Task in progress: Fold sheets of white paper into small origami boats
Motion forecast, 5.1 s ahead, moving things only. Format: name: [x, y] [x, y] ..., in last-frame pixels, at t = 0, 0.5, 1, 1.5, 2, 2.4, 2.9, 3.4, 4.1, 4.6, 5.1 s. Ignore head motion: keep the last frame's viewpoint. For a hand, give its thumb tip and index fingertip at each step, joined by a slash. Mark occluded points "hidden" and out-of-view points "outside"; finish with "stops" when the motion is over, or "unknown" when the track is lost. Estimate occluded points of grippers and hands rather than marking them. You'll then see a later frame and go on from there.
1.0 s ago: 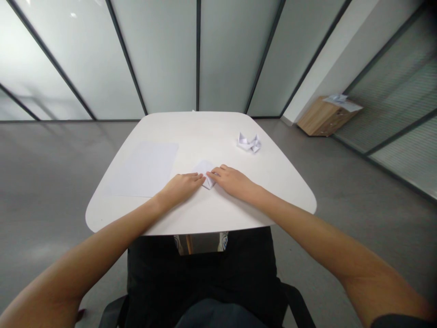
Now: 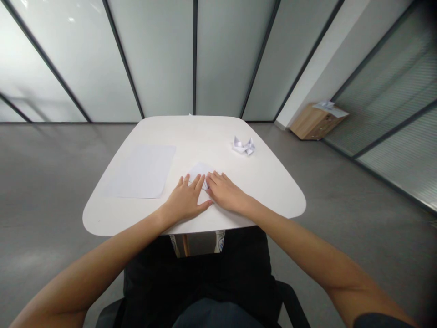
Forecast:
folded white origami paper: [202, 176] [202, 176] [202, 176] [202, 176] [202, 175] [202, 176] [203, 177] [199, 169] [199, 160] [199, 172] [200, 176]
left hand: [211, 202]/[205, 178] [205, 193]/[206, 180] [205, 192]/[205, 184] [205, 192]/[205, 186] [205, 193]/[207, 182] [204, 199]/[204, 181] [196, 188]/[197, 178] [192, 174]/[194, 174] [187, 164]/[188, 162] [186, 173]/[187, 171] [185, 175]/[189, 176]
right hand: [209, 189]/[205, 179] [211, 185]/[205, 176] [210, 187]/[204, 183] [212, 188]/[207, 178] [205, 189]/[204, 175] [203, 192]/[206, 177] [213, 184]/[209, 177] [211, 173]/[206, 172] [212, 159]/[210, 159] [211, 171]/[209, 169] [215, 172]/[210, 175]

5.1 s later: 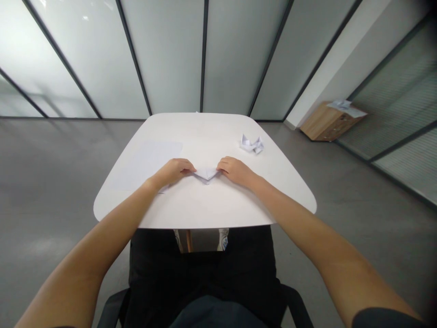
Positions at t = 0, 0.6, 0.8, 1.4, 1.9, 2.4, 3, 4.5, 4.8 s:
folded white origami paper: [206, 173] [206, 175] [206, 176] [206, 176] [210, 181] [209, 183] [209, 182] [205, 180] [206, 180]
left hand: [192, 172]/[196, 173] [191, 173]/[196, 176] [190, 174]/[196, 176] [193, 178]/[198, 174] [219, 189]/[203, 173] [222, 195]/[207, 171] [220, 200]/[206, 171] [216, 200]/[204, 172] [215, 201]/[208, 175]
right hand: [221, 170]/[217, 172] [223, 172]/[216, 174] [223, 173]/[217, 175] [221, 176]/[209, 172] [220, 183]/[210, 174] [217, 189]/[208, 172] [206, 190]/[206, 171] [211, 194]/[207, 180] [211, 194]/[206, 179]

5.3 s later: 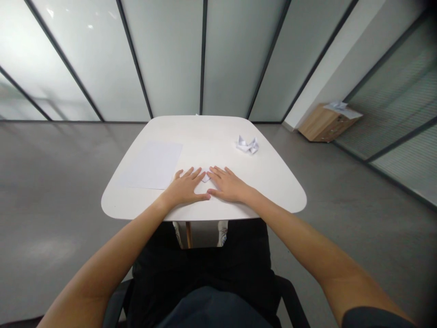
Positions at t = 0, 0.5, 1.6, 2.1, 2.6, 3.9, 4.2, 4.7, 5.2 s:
folded white origami paper: [206, 178] [205, 177] [203, 165] [207, 159] [207, 155] [202, 158] [203, 160] [203, 162] [206, 165]
left hand: [210, 198]/[206, 173] [207, 194]/[205, 173] [196, 162]/[198, 157] [205, 166]/[206, 158] [204, 162]/[206, 150] [199, 156]/[202, 149] [195, 154]/[200, 152] [204, 165]/[201, 154] [204, 160]/[204, 162]
right hand: [208, 192]/[206, 173] [209, 189]/[206, 173] [210, 166]/[207, 159] [211, 154]/[204, 157] [202, 159]/[202, 155] [207, 157]/[205, 150] [210, 161]/[205, 153] [206, 163]/[207, 157] [207, 162]/[208, 156]

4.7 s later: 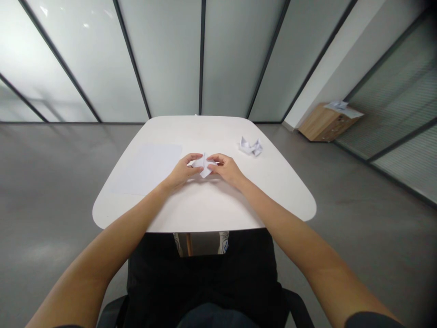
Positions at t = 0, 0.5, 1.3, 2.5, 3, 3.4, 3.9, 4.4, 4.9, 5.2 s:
folded white origami paper: [204, 166] [207, 169] [205, 178] [202, 180] [206, 179] [205, 177] [206, 167] [206, 167] stops
left hand: [205, 169]/[202, 157] [205, 164]/[205, 165] [205, 165]/[201, 172] [207, 166]/[206, 177] [205, 166]/[204, 172] [206, 169]/[203, 171] [207, 166]/[205, 163] [207, 175]/[204, 167] [209, 180]/[205, 170] [210, 180]/[205, 168]
right hand: [208, 167]/[208, 161] [208, 166]/[209, 160] [206, 164]/[208, 171] [208, 165]/[209, 168] [206, 167]/[210, 168] [206, 166]/[209, 168] [207, 167]/[211, 166] [207, 162]/[211, 166] stops

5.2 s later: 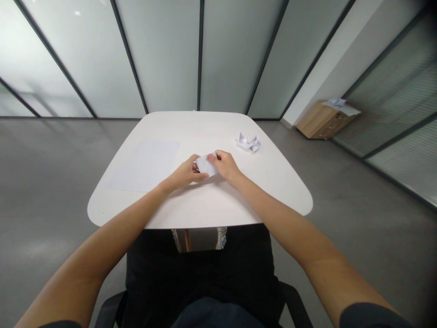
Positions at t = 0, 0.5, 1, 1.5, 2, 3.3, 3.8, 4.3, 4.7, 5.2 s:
left hand: [208, 176]/[203, 164] [208, 178]/[202, 164] [200, 166]/[197, 163] [199, 172]/[196, 170] [197, 178]/[195, 175] [198, 167]/[196, 166] [198, 168]/[194, 166] [197, 168]/[196, 165] [197, 169]/[196, 164] [194, 167]/[196, 166]
right hand: [207, 155]/[213, 162] [204, 157]/[208, 164] [205, 160]/[205, 156] [211, 175]/[206, 176] [210, 179]/[206, 176] [208, 165]/[209, 167] [208, 165]/[208, 166] [206, 166]/[209, 165] [206, 165]/[208, 166] [203, 168]/[207, 166]

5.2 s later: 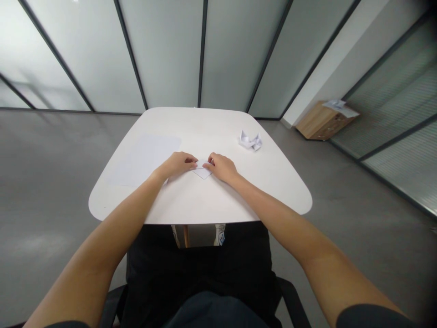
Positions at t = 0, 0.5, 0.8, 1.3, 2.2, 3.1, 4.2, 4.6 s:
left hand: [195, 164]/[197, 163] [194, 166]/[197, 162] [195, 163]/[197, 162] [197, 167]/[197, 158] [200, 169]/[199, 169] [199, 164]/[202, 161] [203, 178]/[205, 166] [202, 178]/[204, 166]
right hand: [204, 165]/[209, 163] [209, 165]/[208, 163] [208, 164]/[207, 162] [208, 165]/[207, 164] [211, 168]/[207, 169] [209, 165]/[208, 163] [212, 170]/[204, 161] [208, 172]/[204, 161]

